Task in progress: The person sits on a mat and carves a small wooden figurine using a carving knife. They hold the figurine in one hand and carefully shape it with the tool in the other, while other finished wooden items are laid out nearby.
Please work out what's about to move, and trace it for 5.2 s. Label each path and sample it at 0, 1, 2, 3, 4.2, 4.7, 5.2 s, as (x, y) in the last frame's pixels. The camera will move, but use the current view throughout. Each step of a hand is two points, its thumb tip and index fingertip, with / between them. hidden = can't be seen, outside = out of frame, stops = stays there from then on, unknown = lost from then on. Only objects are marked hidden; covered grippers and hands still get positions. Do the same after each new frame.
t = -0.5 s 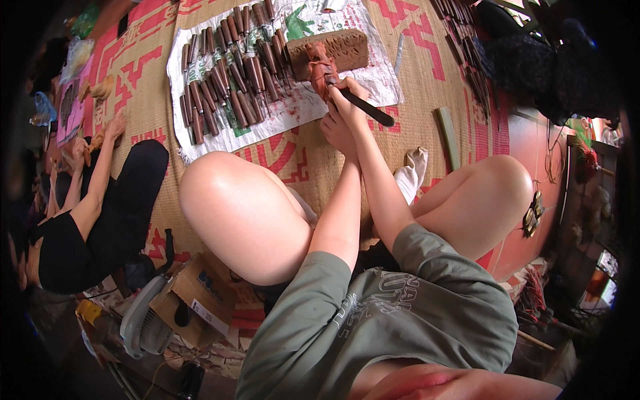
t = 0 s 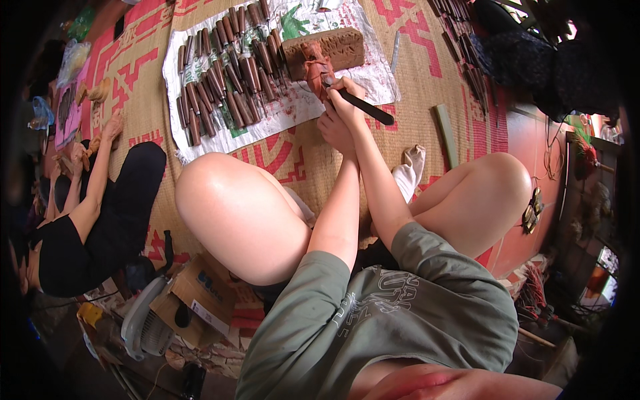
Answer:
black-handled carving knife: (363, 105) (365, 101) (370, 102) (369, 112) stops
right hand: (332, 88)/(334, 89) (331, 85)/(334, 88) (334, 88)/(339, 93) (338, 98)/(341, 99) (340, 99)/(344, 102) stops

